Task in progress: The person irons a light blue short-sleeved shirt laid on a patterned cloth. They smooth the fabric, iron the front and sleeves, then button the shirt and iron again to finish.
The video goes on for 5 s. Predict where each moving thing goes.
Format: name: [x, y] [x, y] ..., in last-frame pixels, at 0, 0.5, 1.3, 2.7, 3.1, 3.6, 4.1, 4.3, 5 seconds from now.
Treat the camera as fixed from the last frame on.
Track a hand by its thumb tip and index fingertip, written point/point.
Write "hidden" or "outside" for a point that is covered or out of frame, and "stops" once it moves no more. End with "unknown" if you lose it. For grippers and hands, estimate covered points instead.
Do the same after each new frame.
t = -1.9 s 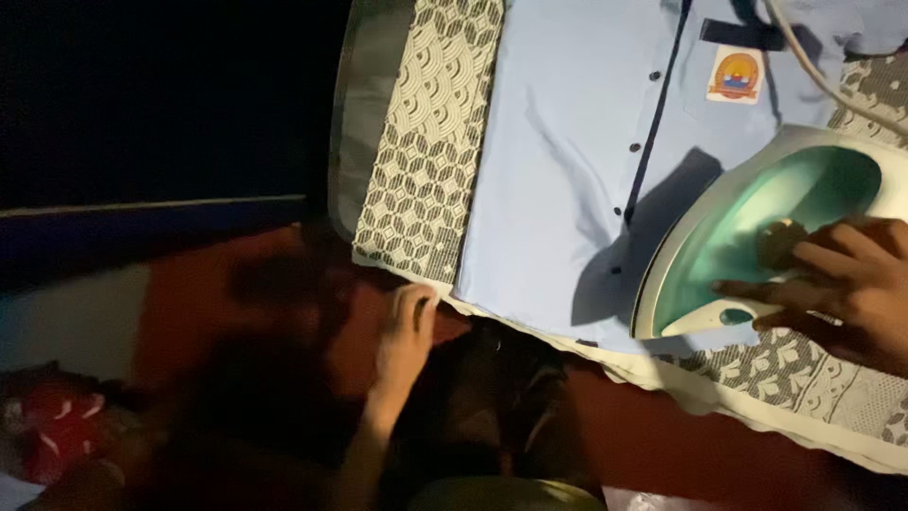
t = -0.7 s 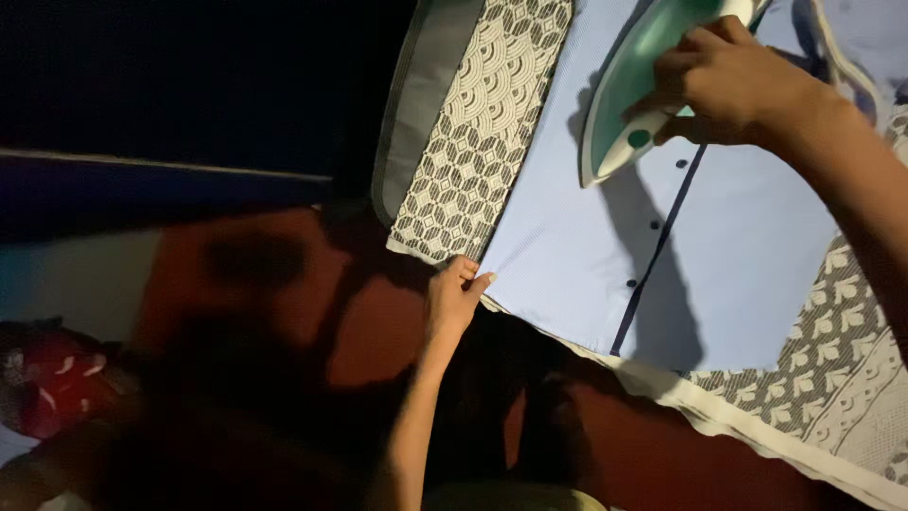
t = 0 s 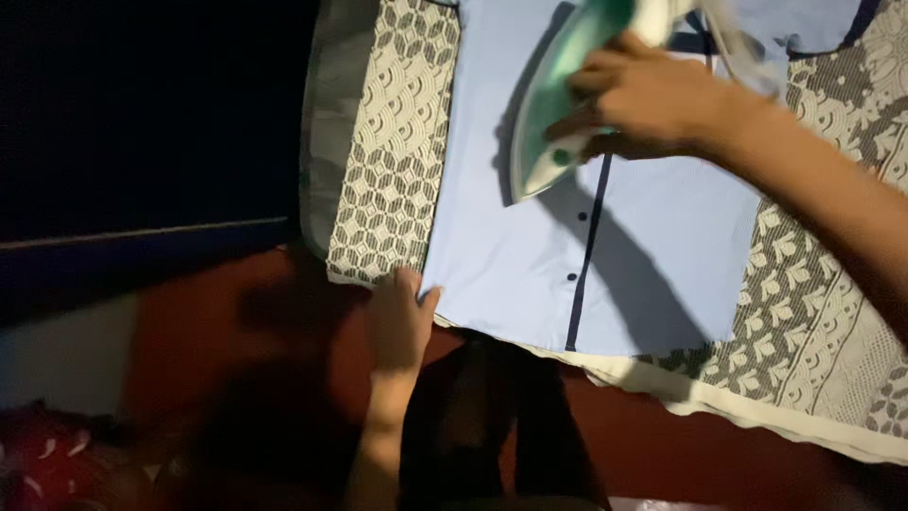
white and teal iron: [589, 85] [773, 166] [688, 120] [693, 256] [741, 173] [757, 123] [762, 87] [758, 89] [742, 46]
left hand: [439, 288]/[415, 278] [543, 156]/[521, 109] [541, 148]/[521, 102] [539, 145]/[521, 98] [539, 147]/[521, 102] stops
right hand: [590, 160]/[553, 136] [780, 233]/[727, 231] [667, 201]/[634, 176] [704, 314]/[726, 313] [738, 233]/[790, 236] [721, 195]/[687, 150] [724, 131]/[710, 79] [719, 125]/[713, 76] [708, 53]/[713, 27]

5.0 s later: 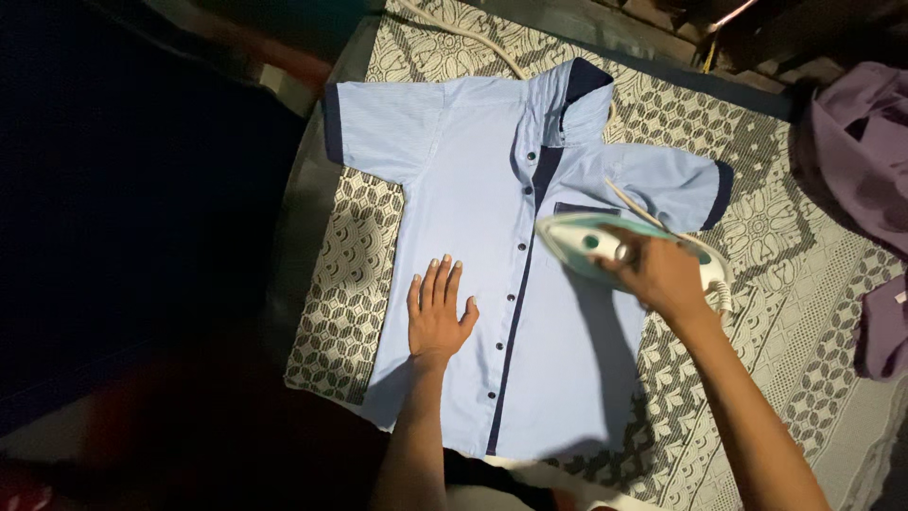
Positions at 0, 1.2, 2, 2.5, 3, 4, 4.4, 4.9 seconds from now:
white and teal iron: [624, 254] [615, 245] [616, 242] [623, 243] [625, 236] [633, 241] [631, 242] [665, 253]
right hand: [597, 257]/[608, 229] [585, 236]/[608, 205] [585, 235]/[607, 206] [589, 239]/[611, 209] [588, 237]/[611, 205] [591, 237]/[614, 207] [589, 238]/[612, 207] [651, 261]/[677, 240]

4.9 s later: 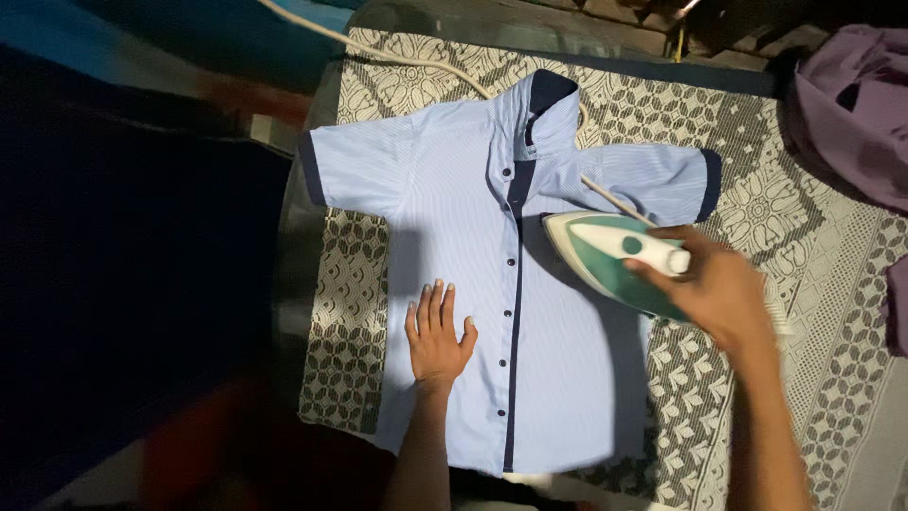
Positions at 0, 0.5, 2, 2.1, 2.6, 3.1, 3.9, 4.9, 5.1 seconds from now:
white and teal iron: [636, 263] [836, 78] [807, 112] stops
right hand: [630, 268]/[656, 242] outside/[883, 66] [636, 329]/[665, 313] stops

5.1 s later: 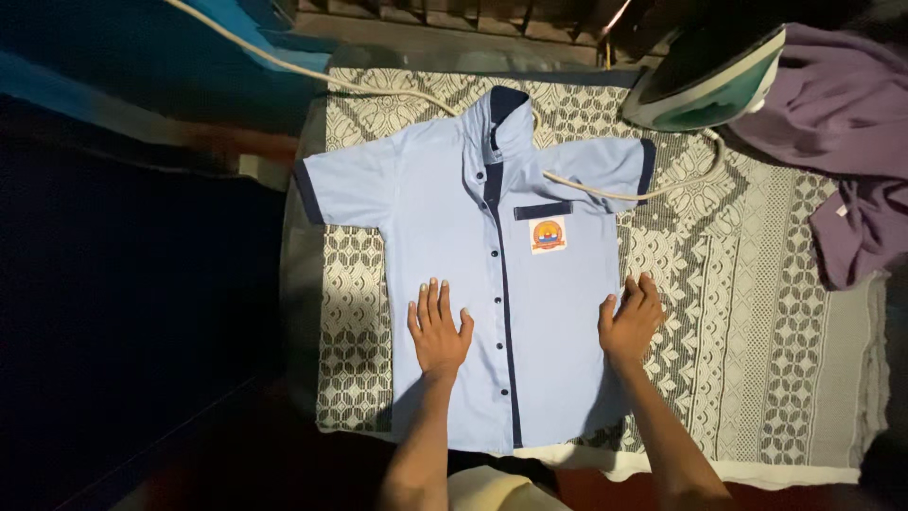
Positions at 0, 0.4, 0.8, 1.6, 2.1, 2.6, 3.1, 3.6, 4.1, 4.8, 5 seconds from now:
light blue short-sleeved shirt: [501, 273] [501, 273] [500, 271] [493, 306] [505, 350] [507, 368] [498, 356] [504, 350] [511, 336] stops
left hand: [462, 309]/[442, 282] [462, 308]/[442, 281] [419, 311]/[370, 303] [405, 386]/[413, 379] [400, 428]/[404, 422] [484, 304]/[478, 295] [522, 244]/[488, 216] [508, 234]/[497, 230] [544, 209]/[529, 195] [558, 289]/[533, 258] [561, 287]/[529, 257]
right hand: [611, 298]/[632, 280] [612, 297]/[632, 278] [607, 289]/[629, 279] [589, 385]/[603, 377] [606, 460]/[609, 458] [635, 281]/[661, 267] [627, 266]/[632, 274] [688, 275]/[695, 283] [704, 255]/[713, 256] [612, 279]/[624, 245] [639, 274]/[652, 240]

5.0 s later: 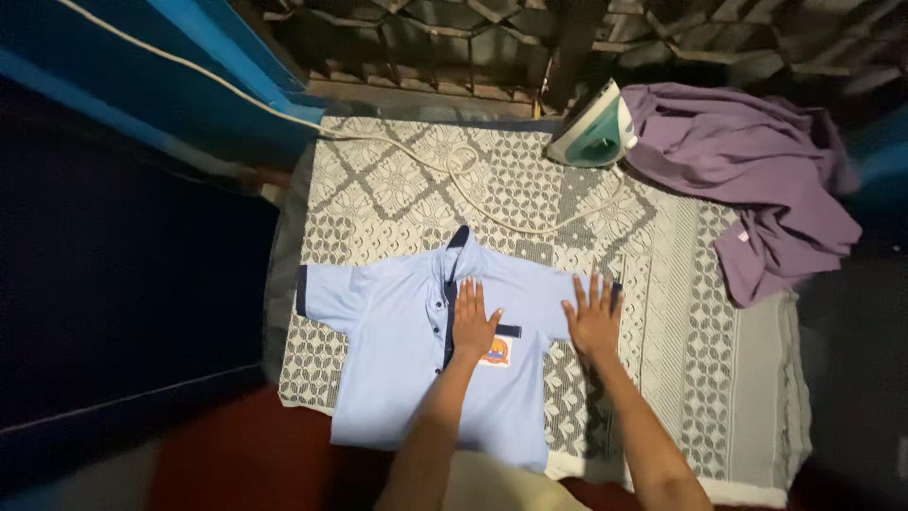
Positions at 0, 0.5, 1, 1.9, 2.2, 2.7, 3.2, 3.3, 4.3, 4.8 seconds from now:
white and teal iron: [594, 131] [594, 131] [594, 131] [622, 123] [610, 132] [535, 246] [519, 277] [523, 257] [529, 253] [577, 255]
left hand: [501, 309]/[476, 282] [535, 355]/[513, 318] [531, 353]/[513, 314] [551, 348]/[528, 311] [553, 348]/[530, 311] [506, 377]/[473, 345] [495, 374]/[469, 345] [494, 375]/[471, 346] [490, 361]/[473, 348] [490, 361]/[472, 349]
right hand: [564, 302]/[577, 274] [571, 368]/[590, 337] [572, 364]/[589, 329] [638, 138]/[651, 117] [637, 141]/[634, 125] [560, 255]/[531, 257] [527, 297]/[504, 296] [528, 273]/[505, 268] [530, 270]/[510, 265] [588, 265]/[569, 271]

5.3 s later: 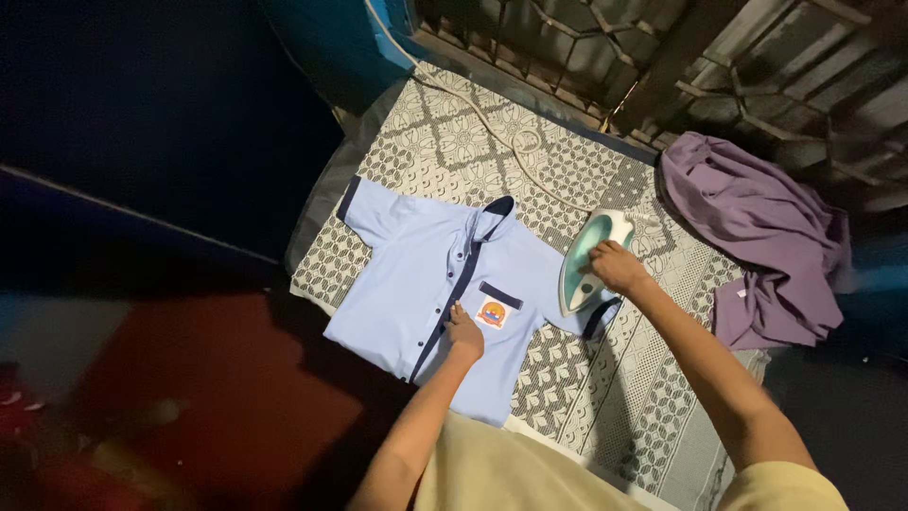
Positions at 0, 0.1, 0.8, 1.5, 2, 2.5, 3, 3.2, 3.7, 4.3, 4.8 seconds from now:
white and teal iron: [593, 260] [590, 269] [597, 283] [600, 267] [651, 259] [659, 279] [625, 289] [588, 310] [591, 289] [586, 302] [597, 269]
left hand: [475, 331]/[461, 306] [474, 331]/[461, 306] [476, 334]/[463, 306] [478, 333]/[465, 311] [542, 322]/[550, 312] [572, 313]/[578, 284] [537, 318]/[535, 282] [514, 325]/[514, 292] [504, 332]/[507, 297] [499, 337]/[505, 298] [496, 332]/[499, 295]
right hand: [596, 271]/[578, 273] [595, 285]/[580, 286] [605, 294]/[593, 294] [605, 287]/[591, 280] [673, 278]/[638, 270] [687, 292]/[646, 295] [654, 301]/[610, 308] [612, 319]/[572, 323] [596, 303]/[580, 306] [592, 325]/[589, 323] [594, 287]/[578, 270]

